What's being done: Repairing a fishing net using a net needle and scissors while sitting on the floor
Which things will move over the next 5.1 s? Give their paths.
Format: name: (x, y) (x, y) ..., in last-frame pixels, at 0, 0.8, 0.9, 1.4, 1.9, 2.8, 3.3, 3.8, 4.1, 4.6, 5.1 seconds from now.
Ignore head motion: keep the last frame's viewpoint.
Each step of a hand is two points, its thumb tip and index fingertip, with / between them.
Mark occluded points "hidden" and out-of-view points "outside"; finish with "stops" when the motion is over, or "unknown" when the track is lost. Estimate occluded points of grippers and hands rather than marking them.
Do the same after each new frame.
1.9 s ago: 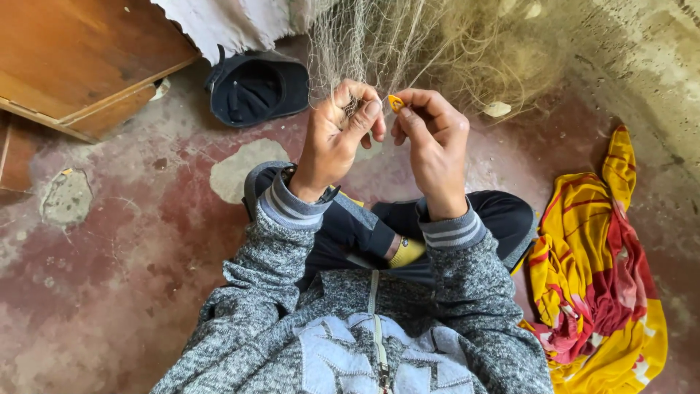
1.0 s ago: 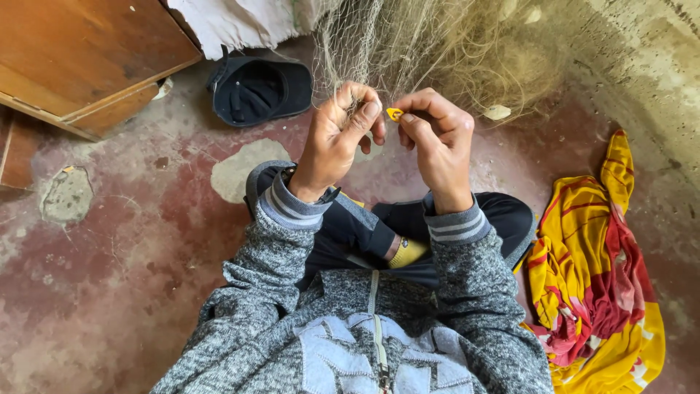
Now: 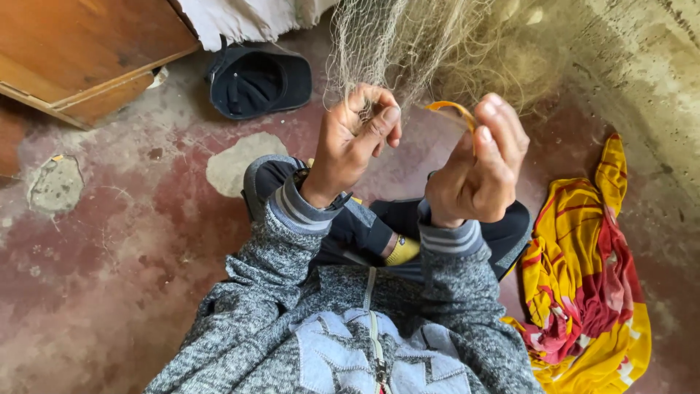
yellow netting needle: (454, 109) (433, 132) (414, 127) (452, 144) (471, 91) (415, 170) (413, 177) (437, 163) (461, 160) (412, 180) (462, 58)
pale fishing net: (405, 46) (413, 40) (414, 41) (418, 40) (425, 45) (408, 41) (403, 41) (421, 38) (422, 31) (425, 31) (402, 24)
left hand: (392, 111)/(393, 111) (409, 101)/(410, 93) (413, 99)/(415, 87) (401, 99)/(405, 84) (387, 105)/(397, 97) (381, 108)/(385, 104) (385, 114)/(390, 107) (396, 101)/(397, 101) (374, 89)/(385, 85) (408, 109)/(390, 81) (370, 75)/(378, 82)
right hand: (468, 136)/(478, 133) (426, 147)/(429, 164) (377, 167)/(375, 189) (462, 127)/(472, 120) (472, 69)/(479, 70) (400, 155)/(391, 153) (397, 160)/(383, 161) (428, 152)/(417, 152) (457, 143)/(452, 132) (395, 162)/(381, 154) (440, 38)/(429, 33)

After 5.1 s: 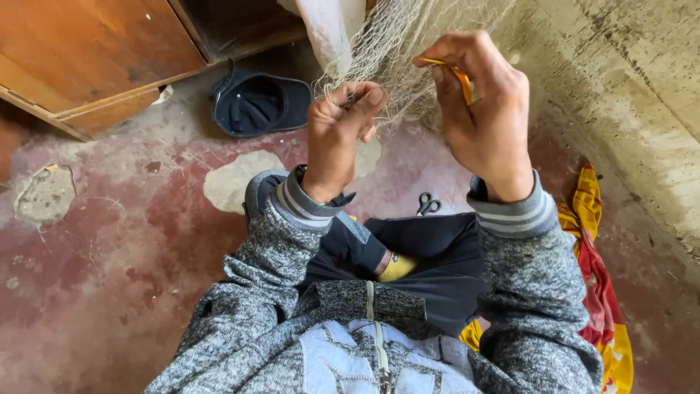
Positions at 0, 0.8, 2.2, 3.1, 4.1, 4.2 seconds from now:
yellow netting needle: (459, 79) (437, 60) (394, 91) (431, 87) (440, 95) (437, 100)
left hand: (378, 92)/(384, 98) (376, 86)/(384, 92) (372, 90)/(378, 98) (371, 86)/(380, 93) (366, 87)/(374, 99) (365, 85)/(371, 93)
right hand: (441, 62)/(432, 57) (442, 60)/(436, 53) (393, 86)/(394, 85) (444, 71)/(440, 75) (411, 86)/(413, 67) (411, 96)/(406, 92)

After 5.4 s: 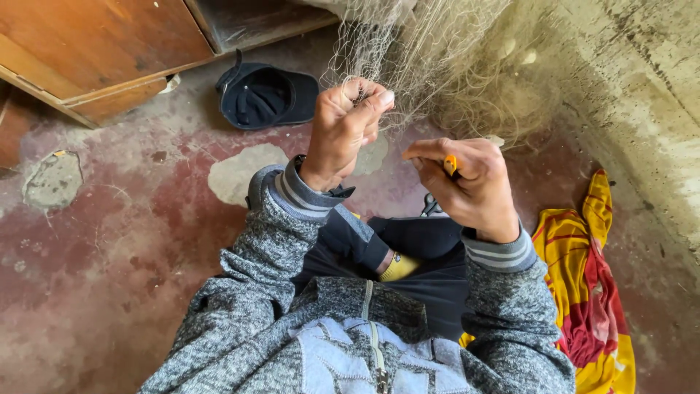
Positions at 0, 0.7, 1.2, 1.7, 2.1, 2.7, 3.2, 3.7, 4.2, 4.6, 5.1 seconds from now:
yellow netting needle: (451, 165) (438, 127) (452, 146) (437, 135) (447, 141) (448, 145) (463, 163) (499, 159) (507, 195) (515, 229) (528, 281)
pale fishing net: (418, 53) (419, 53) (418, 59) (419, 58) (428, 60) (429, 63) (418, 59) (419, 58) (417, 26) (406, 14) (408, 17)
left hand: (389, 96)/(392, 102) (376, 97)/(391, 90) (379, 105)/(376, 86) (369, 85)/(376, 77) (392, 107)/(391, 82) (400, 122)/(392, 97) (383, 124)/(383, 103) (402, 114)/(401, 94) (388, 117)/(393, 94) (376, 102)/(380, 81) (371, 96)/(368, 82)
right hand: (416, 156)/(404, 155) (404, 127)/(395, 120) (416, 138)/(414, 137) (410, 119)/(411, 129) (421, 126)/(421, 132) (420, 132)/(417, 137) (455, 147)/(448, 133) (485, 137)/(485, 118) (404, 205)/(399, 201) (586, 242)/(572, 207) (429, 197)/(436, 192)

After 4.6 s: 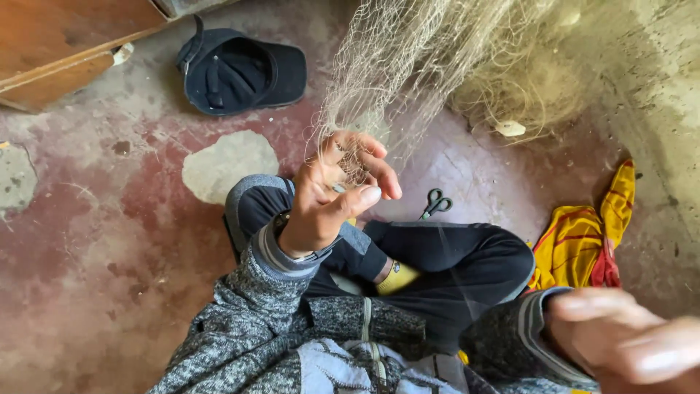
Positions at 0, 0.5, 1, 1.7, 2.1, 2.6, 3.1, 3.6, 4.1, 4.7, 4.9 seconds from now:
yellow netting needle: (541, 337) outside stops
black-handled scissors: (433, 206) (430, 210) (427, 214) (432, 178) (401, 197) (409, 215) (457, 285) (458, 317) (454, 362) (455, 370) (503, 257)
pale fishing net: (422, 61) (426, 69) (422, 71) (424, 74) (423, 76) (415, 81) (431, 94) (429, 101) (433, 108) (430, 107) (420, 105)
left hand: (374, 189)/(380, 156) (367, 185)/(363, 158) (357, 185)/(351, 158) (355, 190)/(358, 158) (363, 188)/(363, 158) (374, 201)/(372, 174) (385, 209)/(383, 190) (384, 217)/(382, 197) (385, 226)/(385, 205) (375, 225)/(370, 204) (354, 199)/(349, 179)
right hand: outside (432, 199)/(440, 192) (422, 192)/(432, 183) (434, 178)/(435, 166) (407, 203)/(411, 196) (415, 206)/(398, 188) (436, 273)/(460, 234) (486, 260)/(479, 223) (481, 270)/(473, 223) (492, 275)/(478, 235) (517, 250)/(514, 207)

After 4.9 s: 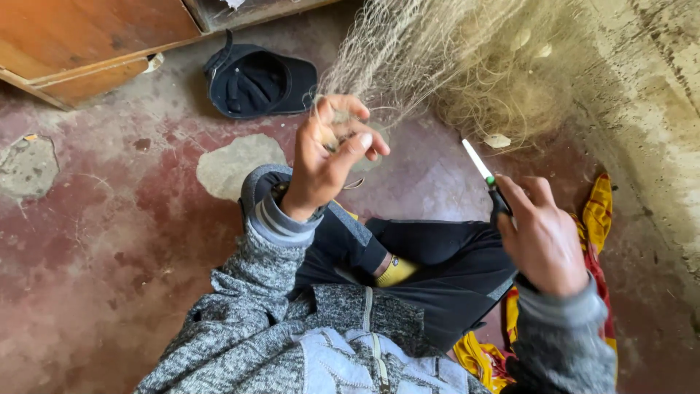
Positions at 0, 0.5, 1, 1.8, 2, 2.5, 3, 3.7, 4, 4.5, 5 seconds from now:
yellow netting needle: (353, 184) (353, 184) (390, 180) (457, 174) (459, 175) (379, 177) (396, 191) (455, 167) (462, 176) (443, 193) (424, 189)
black-handled scissors: (489, 181) (433, 190) (433, 211) stops
pale fishing net: (422, 55) (420, 59) (407, 47) (427, 67) (425, 67) (418, 67) (423, 70) (435, 74) (437, 75) (434, 82) (435, 84)
left hand: (369, 134)/(364, 121) (360, 111)/(355, 92) (353, 122)/(351, 104) (354, 123)/(357, 102) (360, 130)/(368, 123) (382, 158)/(383, 158) (394, 174)/(392, 174) (402, 189)/(404, 190) (400, 191)/(399, 189) (401, 182)/(404, 182) (402, 182)/(404, 190)
right hand: (504, 216)/(500, 177) (429, 201)/(432, 203) (354, 180)/(363, 188) (475, 153)/(488, 148) (477, 161)/(498, 137) (390, 192)/(403, 191) (393, 179)/(396, 180) (463, 148)/(448, 143) (472, 154)/(456, 153) (458, 167)/(420, 160) (424, 180)/(406, 163)

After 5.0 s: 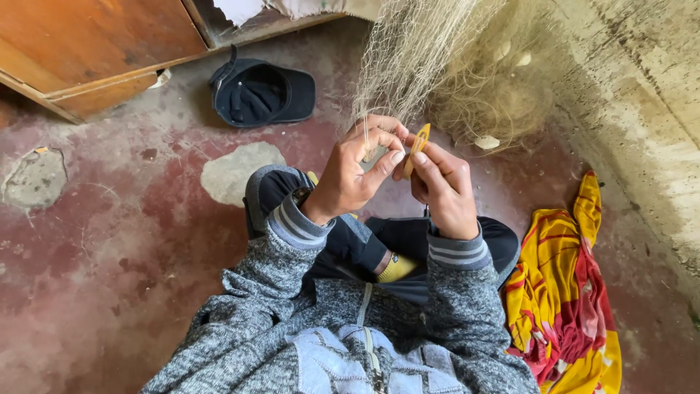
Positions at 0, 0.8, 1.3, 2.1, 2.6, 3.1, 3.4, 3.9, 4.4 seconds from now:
yellow netting needle: (417, 150) (400, 169) (418, 150) (448, 131) (446, 131) (453, 141) (464, 139) (424, 142) (413, 170)
pale fishing net: (422, 59) (426, 62) (432, 62) (435, 68) (440, 68) (442, 66) (445, 69) (454, 71) (446, 68)
left hand: (397, 151)/(399, 159) (403, 151)/(398, 154) (403, 152)/(395, 158) (409, 155)/(404, 160) (409, 160)/(405, 162) (402, 151)/(397, 156) (398, 152)/(393, 158) (413, 154)/(404, 158) (408, 149)/(400, 156)
right hand: (417, 153)/(400, 140) (396, 180)/(390, 187) (416, 158)/(406, 160) (451, 134)/(437, 131) (452, 133)/(444, 130) (463, 140)/(450, 132) (471, 142)/(456, 126) (432, 150)/(409, 157) (413, 172)/(390, 175)

